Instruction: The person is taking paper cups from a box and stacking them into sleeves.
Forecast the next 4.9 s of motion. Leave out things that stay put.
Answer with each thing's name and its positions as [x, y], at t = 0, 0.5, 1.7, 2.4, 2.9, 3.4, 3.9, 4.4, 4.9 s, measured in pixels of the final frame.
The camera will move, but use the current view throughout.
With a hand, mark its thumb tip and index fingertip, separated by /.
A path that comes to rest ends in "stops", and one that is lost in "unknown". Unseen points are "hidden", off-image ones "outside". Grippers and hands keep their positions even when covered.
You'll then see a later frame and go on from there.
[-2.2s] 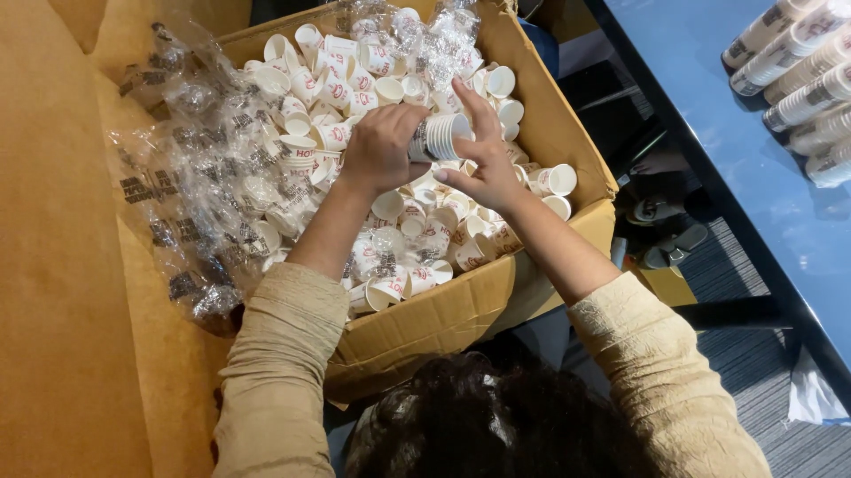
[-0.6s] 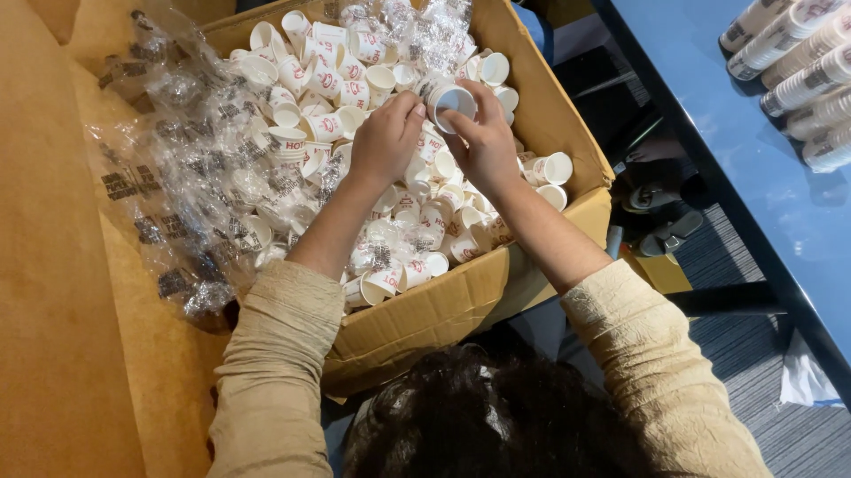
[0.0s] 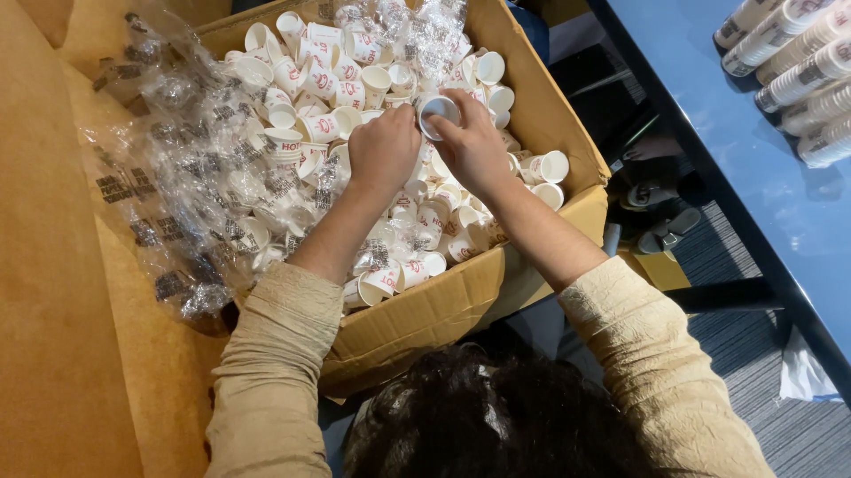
tall stack of white paper cups: [437, 116] [432, 114] [407, 93] [404, 102] [390, 109] [393, 125] [397, 142] [410, 130] [410, 133]
clear printed plastic sleeve: [420, 110] [415, 111] [396, 62] [388, 76] [376, 85] [374, 106] [374, 106] [391, 86] [387, 83]
left hand: [412, 123]/[406, 123] [410, 117]/[402, 120] [421, 92]/[409, 74] [371, 70]/[385, 55] [367, 58]/[311, 23] [335, 45]/[334, 83] [315, 62]/[322, 61] [392, 73]/[402, 78] [383, 70]/[375, 67]
right hand: [432, 138]/[427, 119] [427, 139]/[425, 120] [432, 136]/[448, 96] [445, 137]/[427, 102] [440, 149]/[421, 115] [439, 145]/[431, 125] [422, 177]/[396, 145] [432, 157]/[407, 123] [425, 160]/[407, 125]

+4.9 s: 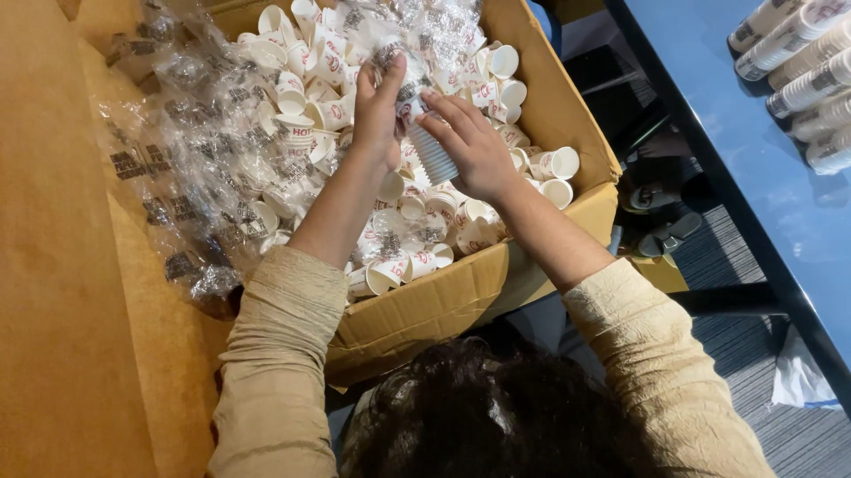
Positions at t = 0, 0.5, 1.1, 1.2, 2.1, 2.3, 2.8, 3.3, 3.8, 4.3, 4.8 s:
tall stack of white paper cups: [422, 125] [424, 124] [428, 122] [425, 123] [419, 134] [418, 136] [421, 131] [416, 140] [419, 142] [418, 137] [425, 132]
clear printed plastic sleeve: [402, 72] [411, 67] [410, 59] [404, 60] [389, 69] [394, 70] [400, 58] [394, 56] [401, 68] [412, 61] [414, 51]
left hand: [397, 59]/[388, 56] [391, 55]/[412, 75] [412, 64]/[398, 29] [402, 59]/[390, 40] [394, 52]/[388, 52] [384, 51]/[391, 55] [381, 57]/[420, 65] [367, 52]/[414, 60] [373, 60]/[393, 33] [393, 63]/[384, 41] [418, 73]/[396, 30]
right hand: [436, 152]/[420, 115] [437, 150]/[423, 118] [440, 146]/[428, 119] [437, 148]/[426, 123] [430, 166]/[407, 136] [429, 177]/[409, 138] [427, 179]/[410, 126] [426, 191]/[406, 142] [434, 198]/[409, 143] [435, 197]/[407, 133] [431, 197]/[412, 129]

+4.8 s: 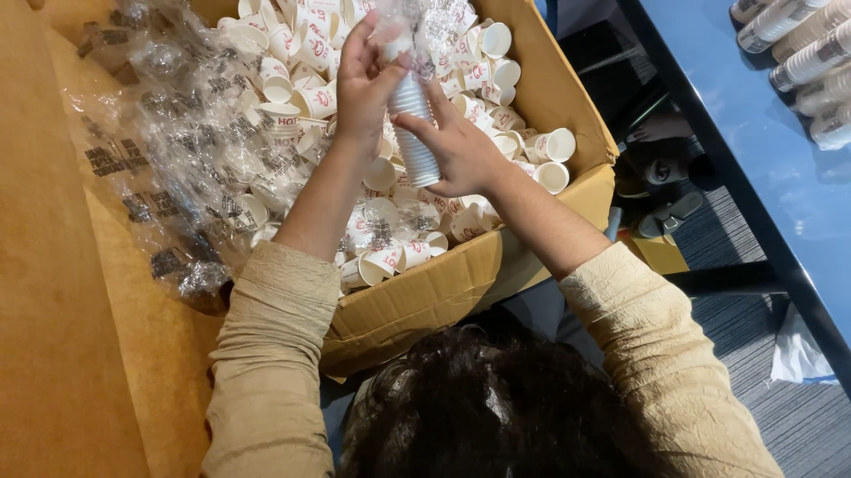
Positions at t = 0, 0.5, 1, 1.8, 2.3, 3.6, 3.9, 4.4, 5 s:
tall stack of white paper cups: [412, 117] [410, 111] [422, 100] [397, 140] [401, 129] [405, 126] [424, 99] [412, 113] [397, 143]
clear printed plastic sleeve: [398, 32] [396, 22] [356, 29] [364, 34] [373, 30] [344, 54] [347, 55] [333, 51] [343, 46]
left hand: [403, 54]/[377, 9] [400, 52]/[372, 6] [348, 28]/[346, 23] [369, 41]/[345, 15] [379, 52]/[371, 28] [298, 20]/[309, 27] [303, 21]/[316, 36] [285, 20]/[304, 31] [320, 23]/[333, 26]
right hand: [421, 185]/[398, 114] [422, 175]/[401, 111] [426, 158]/[408, 104] [427, 194]/[388, 154] [427, 189]/[387, 139] [421, 184]/[393, 135] [418, 162]/[410, 105] [418, 175]/[403, 117] [418, 194]/[385, 148]

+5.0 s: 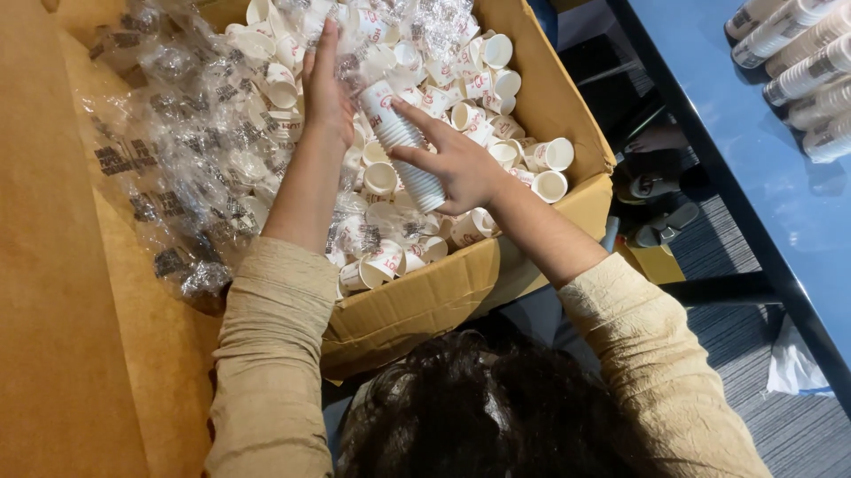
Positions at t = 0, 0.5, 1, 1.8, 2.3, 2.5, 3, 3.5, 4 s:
tall stack of white paper cups: [402, 146] [403, 138] [403, 128] [427, 71] [438, 107] [446, 106] [443, 98] [452, 124] [452, 129]
clear printed plastic sleeve: [350, 50] [337, 45] [374, 46] [420, 53] [427, 108] [440, 106] [445, 109] [451, 114] [452, 120]
left hand: [327, 28]/[339, 31] [333, 32]/[330, 30] [385, 51]/[362, 29] [458, 111]/[433, 84] [481, 133]/[460, 151] [452, 144]/[439, 78] [461, 126]/[432, 60] [413, 89]/[407, 61] [446, 126]/[444, 95]
right hand: [421, 197]/[390, 150] [422, 191]/[393, 145] [418, 172]/[390, 126] [443, 119]/[464, 72] [466, 102]/[470, 81] [470, 96]/[476, 89] [447, 122]/[452, 100] [459, 98]/[451, 86] [472, 80]/[471, 81]

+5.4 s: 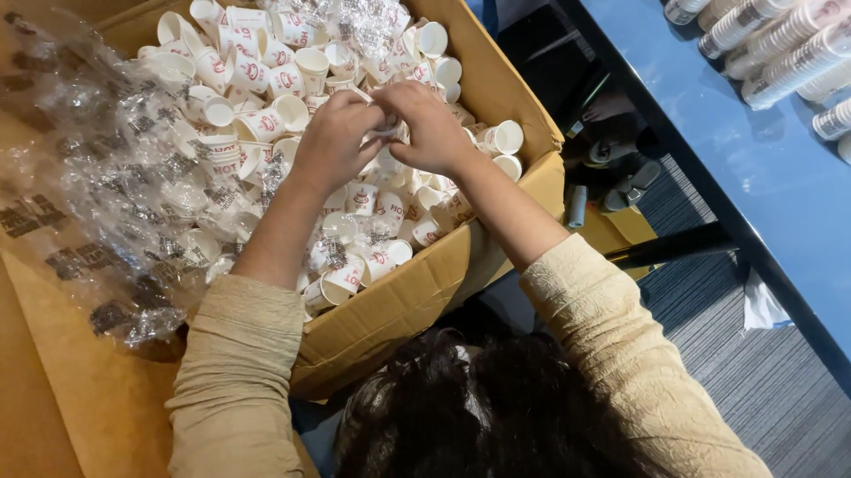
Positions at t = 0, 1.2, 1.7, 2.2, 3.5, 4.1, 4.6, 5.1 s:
tall stack of white paper cups: [386, 126] [614, 117] outside outside hidden hidden hidden hidden
clear printed plastic sleeve: [386, 126] [614, 117] outside outside hidden hidden hidden hidden
short stack of white paper cups: hidden hidden hidden hidden hidden [359, 229] [340, 177] [330, 171]
left hand: [382, 142]/[378, 125] [585, 116]/[575, 74] [826, 152]/outside [813, 135]/[811, 86] [332, 209]/[334, 196] [358, 243]/[356, 210] [337, 192]/[333, 165] [346, 201]/[346, 185]
right hand: [393, 140]/[381, 108] [630, 154]/[703, 66] [806, 132]/outside [810, 107]/outside [404, 187]/[392, 159] [387, 212]/[378, 202] [397, 162]/[410, 161] [417, 138]/[438, 135]

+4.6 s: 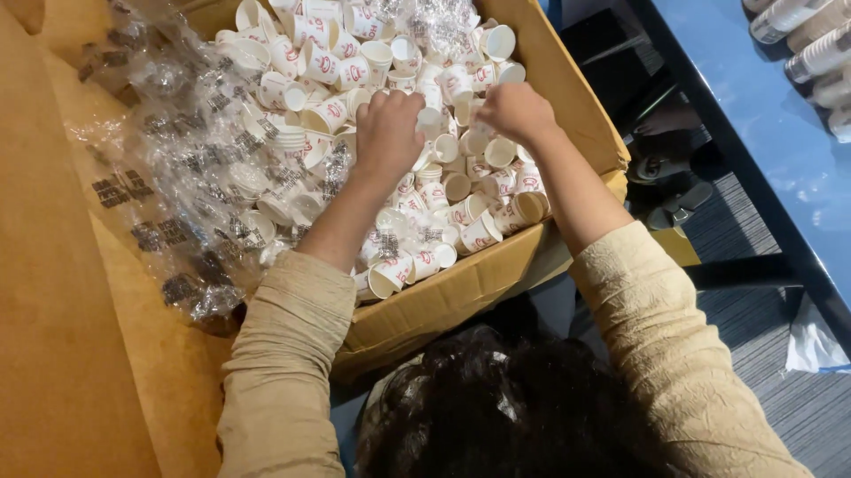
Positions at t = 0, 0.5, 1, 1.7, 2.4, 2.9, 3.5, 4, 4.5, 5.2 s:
short stack of white paper cups: [425, 121] [415, 115] [420, 120] [441, 111] [423, 109] [434, 119] [435, 121] stops
left hand: [420, 137]/[421, 107] [426, 148]/[428, 131] [425, 143]/[431, 132] [457, 141]/[449, 61] [419, 131]/[421, 83] [420, 139]/[436, 95] [425, 143]/[437, 97] [431, 147]/[440, 95] stops
right hand: [479, 113]/[491, 114] [503, 90]/[522, 90] [493, 132]/[502, 122] [452, 99]/[446, 87] [501, 144]/[471, 133] [497, 152]/[465, 125] [485, 174]/[466, 144] [476, 73]/[464, 67] [468, 69]/[475, 82] [468, 68]/[476, 73]

